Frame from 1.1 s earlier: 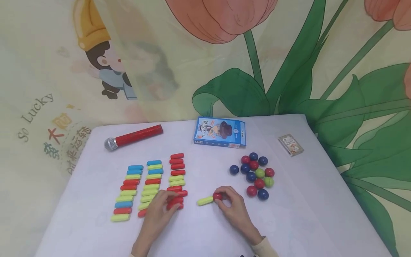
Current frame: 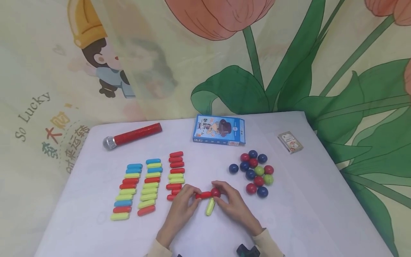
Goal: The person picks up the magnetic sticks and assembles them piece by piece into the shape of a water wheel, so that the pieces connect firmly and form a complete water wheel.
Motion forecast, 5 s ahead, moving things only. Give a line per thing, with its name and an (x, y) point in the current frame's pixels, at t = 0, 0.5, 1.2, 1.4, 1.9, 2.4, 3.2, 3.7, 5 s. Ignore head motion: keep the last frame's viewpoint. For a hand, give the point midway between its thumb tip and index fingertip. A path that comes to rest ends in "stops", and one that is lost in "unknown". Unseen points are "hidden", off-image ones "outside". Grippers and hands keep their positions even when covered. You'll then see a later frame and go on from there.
red magnetic ball: (216, 193) (215, 189) (215, 191) (216, 189) (215, 191) (213, 190) (209, 188) (209, 188) (205, 188)
yellow-green magnetic stick: (210, 207) (217, 204) (222, 199) (224, 196) (223, 196) (223, 193) (215, 182) (218, 177) (202, 176)
red magnetic stick: (204, 195) (206, 198) (212, 207) (214, 204) (214, 206) (219, 205) (221, 192) hidden (212, 177)
red magnetic stick: (172, 198) (175, 199) (203, 192) (198, 190) (202, 192) (202, 198) (207, 201) (209, 203) (213, 191)
red magnetic stick: (177, 192) (177, 192) (177, 192) (177, 192) (178, 192) (178, 192) (199, 193) (199, 197) (207, 201)
red magnetic stick: (174, 186) (174, 186) (174, 186) (174, 186) (174, 186) (174, 186) (174, 186) (178, 188) (193, 192)
left hand: (201, 198) (174, 201) (202, 194) (198, 194) (194, 192) (180, 195) (196, 193) (179, 188) (179, 184)
right hand: (211, 191) (213, 188) (211, 188) (213, 188) (211, 189) (211, 189) (211, 185) (206, 188) (203, 189)

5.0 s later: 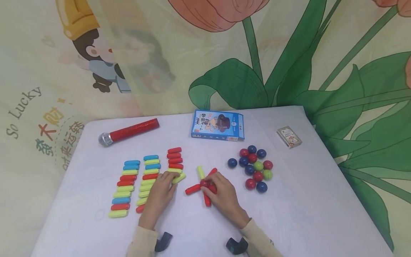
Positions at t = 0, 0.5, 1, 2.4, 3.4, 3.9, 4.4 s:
yellow-green magnetic stick: (201, 173) (197, 176) (197, 175) (194, 173) (199, 167) (208, 168) (207, 171)
red magnetic stick: (211, 173) (206, 171) (207, 171) (205, 168) (211, 173) (215, 178) (213, 178)
red magnetic stick: (213, 188) (215, 182) (215, 184) (220, 180) (215, 190) (210, 196) (209, 194)
red magnetic stick: (207, 198) hidden hidden (219, 194) (205, 198) hidden hidden
red magnetic stick: (193, 189) (201, 193) (199, 194) hidden hidden (185, 179) hidden
yellow-green magnetic stick: (179, 178) (192, 187) (193, 185) (188, 189) (191, 175) (192, 168) (197, 167)
red magnetic ball: (250, 183) (250, 183) (250, 183) (231, 181) (225, 195) (215, 206) (215, 206)
dark blue magnetic ball: (261, 187) (261, 187) (261, 187) (261, 187) (239, 184) (226, 176) (226, 175)
left hand: (177, 181) (190, 188) (195, 186) (220, 182) (211, 174) (214, 178) (206, 179)
right hand: (202, 186) (206, 182) (204, 184) (227, 179) (236, 184) (226, 174) (235, 172)

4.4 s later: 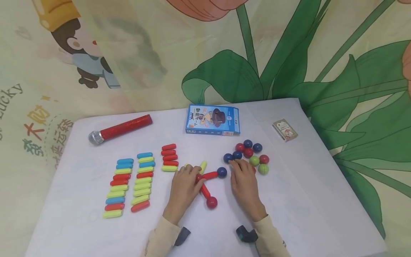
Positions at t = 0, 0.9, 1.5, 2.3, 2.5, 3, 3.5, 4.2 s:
yellow-green magnetic stick: (202, 168) (211, 172) (212, 175) (210, 191) (211, 193) (211, 192) (209, 190) (205, 195)
red magnetic stick: (209, 175) (211, 187) (211, 190) (196, 202) (196, 202) (196, 200) (196, 199) hidden
red magnetic stick: (205, 191) hidden hidden hidden (182, 184) (183, 182) hidden hidden
red magnetic stick: hidden hidden hidden (186, 168) (188, 170) (189, 168) (190, 169) (200, 165)
red magnetic stick: hidden hidden hidden (207, 167) (207, 167) (209, 167) (207, 169) (212, 176)
yellow-green magnetic stick: (192, 164) (201, 162) (201, 164) (211, 177) (213, 177) (215, 178) (213, 177) (214, 187)
red magnetic ball: (212, 203) (192, 206) (190, 208) (173, 184) (173, 185) (174, 182) (173, 182) (177, 171)
dark blue magnetic ball: (222, 172) (221, 193) (220, 196) (194, 209) (195, 210) (195, 209) (194, 208) hidden
dark blue magnetic ball: (238, 167) (225, 171) (223, 172) (218, 200) (218, 200) (218, 201) (217, 201) (209, 207)
red magnetic ball: (254, 170) (254, 170) (254, 170) (229, 175) (228, 175) (226, 176) (225, 176) (224, 192)
green magnetic ball: (263, 169) (263, 169) (263, 169) (263, 169) (263, 169) (263, 169) (263, 170) (230, 177)
left hand: (202, 176) (210, 172) (208, 175) (208, 179) (214, 178) (214, 178) (202, 178) (208, 179)
right hand: (231, 168) (222, 171) (232, 169) (226, 174) (226, 175) (223, 176) (259, 169) (229, 176)

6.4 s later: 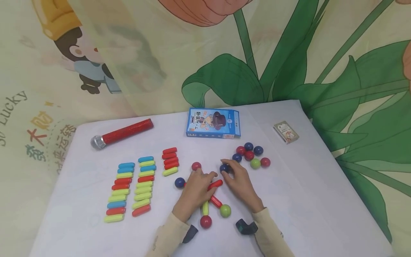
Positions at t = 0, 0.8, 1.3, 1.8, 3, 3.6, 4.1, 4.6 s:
yellow-green magnetic stick: hidden (197, 200) (197, 200) (198, 200) (204, 199) (207, 201) (207, 209) (207, 209)
red magnetic stick: hidden hidden (193, 185) (194, 186) (197, 187) (198, 193) (194, 198) (194, 198)
red magnetic stick: hidden (201, 176) (201, 176) (204, 176) (202, 175) (199, 180) (198, 186) (197, 185)
red magnetic stick: (216, 184) (217, 182) hidden hidden (221, 173) (214, 178) (209, 181) (209, 178)
red magnetic stick: (216, 201) (216, 195) (216, 195) (216, 195) (216, 195) (216, 195) (216, 195) (215, 189)
yellow-green magnetic stick: (205, 208) (207, 203) (207, 204) (207, 205) (215, 200) (217, 199) (217, 203) hidden
yellow-green magnetic stick: (170, 171) (170, 171) (177, 169) (192, 171) (190, 177) (187, 187) (184, 192) (183, 189)
red magnetic stick: (171, 166) (171, 166) (171, 166) (171, 166) (185, 162) (198, 167) (200, 172) (199, 172)
red magnetic ball: (196, 167) (197, 165) (197, 165) (203, 165) (196, 166) (190, 171) (189, 175) (187, 175)
dark blue magnetic ball: (180, 183) (180, 182) (181, 181) (182, 175) (184, 189) (184, 200) (180, 203) (180, 203)
dark blue magnetic ball: hidden (187, 211) (187, 212) (187, 211) (199, 213) (206, 217) (208, 226) (208, 225)
red magnetic ball: (205, 222) (208, 219) (208, 219) (206, 221) (222, 213) (227, 210) (228, 212) (229, 201)
dark blue magnetic ball: (225, 168) (228, 176) (228, 176) (230, 181) (226, 168) (219, 165) (211, 169) (210, 168)
left hand: (215, 183) (200, 173) (179, 169) (191, 170) (183, 163) (198, 167) (198, 170) (174, 156)
right hand: (220, 168) (222, 174) (198, 191) (199, 193) (204, 190) (207, 188) (209, 170) (202, 189)

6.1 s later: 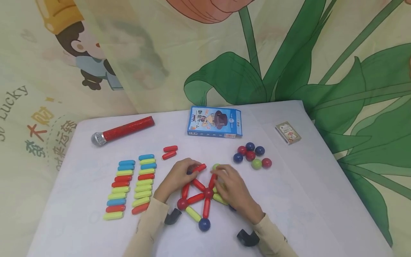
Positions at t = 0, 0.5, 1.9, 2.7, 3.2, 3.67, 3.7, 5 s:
red magnetic ball: (209, 193) (209, 195) (211, 188) (210, 188) (210, 185) (209, 187) stops
yellow-green magnetic stick: (220, 199) (221, 200) (224, 178) (220, 174) (218, 171) (214, 173) stops
red magnetic stick: (206, 208) (206, 210) hidden hidden hidden hidden hidden (226, 182)
red magnetic stick: (195, 198) (195, 200) (210, 203) (210, 204) (217, 198) hidden hidden hidden
red magnetic stick: (199, 185) (199, 187) (199, 194) (199, 195) (203, 195) (205, 200) (205, 200) (208, 204)
red magnetic stick: (212, 181) (210, 181) (202, 180) (202, 182) (199, 183) (198, 188) (198, 188) (198, 194)
yellow-green magnetic stick: hidden (216, 191) (213, 174) (212, 175) (206, 173) (202, 175) (202, 175) (203, 182)
yellow-green magnetic stick: (193, 213) (193, 216) (220, 213) (220, 214) hidden hidden hidden hidden
red magnetic stick: (185, 191) (185, 195) (197, 208) (197, 210) (209, 210) (214, 212) (214, 211) (218, 214)
red magnetic stick: (200, 168) (200, 173) (189, 185) (188, 190) (190, 194) (192, 201) (193, 201) (195, 208)
red magnetic stick: (169, 155) (169, 155) (197, 166) (203, 167) (194, 170) (190, 177) (191, 177) (188, 189)
red magnetic stick: (170, 148) (170, 148) (170, 148) (170, 148) (170, 148) (174, 149) (175, 149) (203, 167)
red magnetic ball: (182, 204) (183, 207) (208, 218) (209, 220) (222, 213) hidden hidden hidden
dark blue magnetic ball: (204, 225) (205, 227) hidden hidden hidden (236, 183) (236, 183) (234, 179)
dark blue magnetic ball: (232, 208) (233, 208) (231, 173) (231, 173) (223, 163) (217, 162) stops
red magnetic ball: hidden hidden (214, 163) (214, 164) (201, 162) (195, 166) (196, 166) hidden
green magnetic ball: (216, 168) (211, 168) hidden (193, 172) (189, 181) (184, 190) (184, 190) (185, 198)
dark blue magnetic ball: (190, 171) (189, 175) (186, 199) (186, 201) (195, 208) (200, 214) (200, 213) (205, 219)
left hand: (199, 171) (198, 171) (195, 167) (202, 170) (195, 171) (176, 150) (176, 150) (205, 168)
right hand: (211, 180) (212, 171) (207, 194) (207, 195) (210, 189) (206, 190) (206, 190) (206, 193)

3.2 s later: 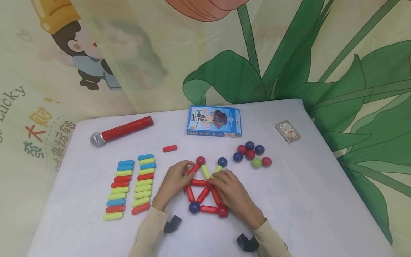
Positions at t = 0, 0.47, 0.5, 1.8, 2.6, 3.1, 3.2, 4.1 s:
yellow-green magnetic stick: (218, 171) (214, 173) (214, 172) (212, 174) (206, 169) (204, 168) (204, 168) (203, 173)
red magnetic stick: hidden hidden hidden (226, 181) (220, 168) (219, 167) (219, 167) (216, 170)
red magnetic stick: (203, 195) (205, 200) (205, 199) (208, 203) (215, 195) (214, 193) (214, 193) (217, 199)
red magnetic stick: (198, 183) (198, 187) (198, 187) (197, 193) (202, 191) (201, 190) (201, 190) (203, 196)
yellow-green magnetic stick: (205, 172) (202, 175) (202, 174) (203, 182) (198, 179) (197, 178) (197, 178) (196, 184)
red magnetic stick: (209, 209) (214, 211) (214, 211) (218, 213) hidden hidden hidden hidden
red magnetic stick: (190, 194) (192, 201) (192, 201) (195, 208) (207, 205) (207, 204) (207, 204) (210, 209)
red magnetic stick: (193, 170) (190, 177) (190, 177) (187, 189) (189, 188) (188, 189) (188, 189) (189, 197)
red magnetic stick: (170, 148) (174, 149) (174, 148) (203, 167) (194, 167) (192, 166) (192, 166) (190, 174)
red magnetic stick: (141, 208) (141, 208) (141, 208) (141, 208) (142, 208) (142, 208) (144, 208) (196, 160)
red magnetic ball: (222, 212) hidden hidden hidden hidden (238, 183) stops
dark blue magnetic ball: hidden (236, 182) (236, 182) (234, 179) (226, 162) (224, 160) (224, 160) (221, 162)
dark blue magnetic ball: (222, 162) (216, 162) (216, 162) (214, 163) (202, 158) (200, 157) (200, 157) (198, 163)
red magnetic ball: (200, 161) (195, 166) (195, 166) hidden (185, 176) (184, 176) (184, 176) (183, 184)
green magnetic ball: (188, 181) (184, 190) (184, 189) (185, 198) (193, 203) (192, 202) (192, 202) (196, 210)
dark blue magnetic ball: (195, 208) (200, 213) (200, 213) (205, 219) (220, 209) (220, 207) (220, 207) (225, 211)
left hand: (194, 170) (175, 150) (175, 150) (204, 167) (156, 184) (138, 212) (139, 212) (191, 162)

